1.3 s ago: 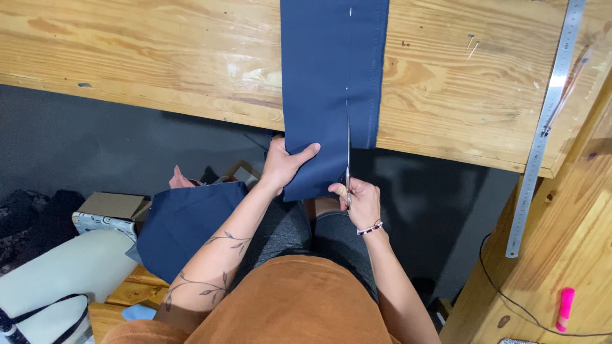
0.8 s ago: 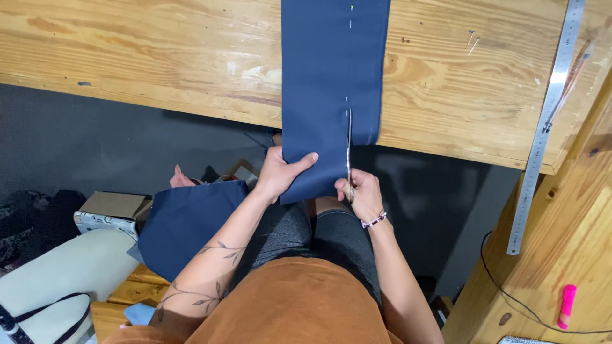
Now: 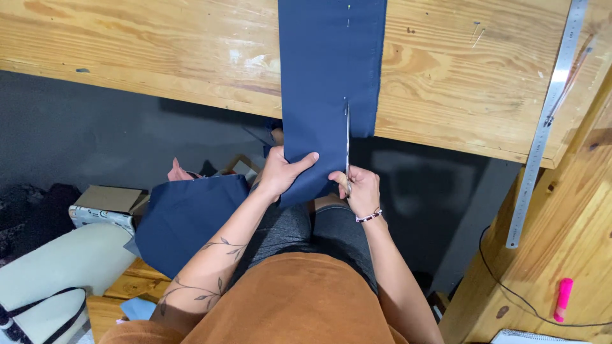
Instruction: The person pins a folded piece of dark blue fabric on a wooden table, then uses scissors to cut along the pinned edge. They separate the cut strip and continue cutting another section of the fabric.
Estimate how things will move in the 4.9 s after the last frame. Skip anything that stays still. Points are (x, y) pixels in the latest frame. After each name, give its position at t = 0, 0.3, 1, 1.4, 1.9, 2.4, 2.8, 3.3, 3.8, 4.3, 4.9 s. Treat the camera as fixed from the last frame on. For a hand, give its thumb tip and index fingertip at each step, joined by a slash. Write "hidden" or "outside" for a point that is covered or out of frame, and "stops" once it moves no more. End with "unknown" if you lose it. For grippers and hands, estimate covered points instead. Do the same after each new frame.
dark blue folded fabric: (325, 86) (325, 90) (326, 98) (326, 98) (330, 111) (330, 112) (330, 115) (329, 118) (332, 122) (332, 122) (339, 109)
metal scissors: (348, 153) (348, 153) (346, 152) (346, 151) (349, 145) (348, 145) (350, 141) (352, 139) (356, 132) (354, 132) (361, 133)
left hand: (314, 156)/(311, 150) (313, 166)/(310, 161) (313, 173)/(310, 166) (310, 174)/(308, 168) (311, 196)/(309, 190) (312, 193)/(310, 187) (315, 199)/(312, 194) (314, 204)/(312, 200) (316, 214)/(314, 210) (315, 215)/(312, 212) (311, 69)/(281, 51)
right hand: (329, 171)/(339, 192) (331, 169)/(339, 186) (327, 170)/(339, 189) (328, 169)/(340, 185) (328, 164)/(342, 183) (328, 163)/(342, 185) (331, 159)/(343, 180) (333, 157)/(348, 179) (338, 151)/(350, 172) (336, 151)/(352, 174) (344, 156)/(344, 168)

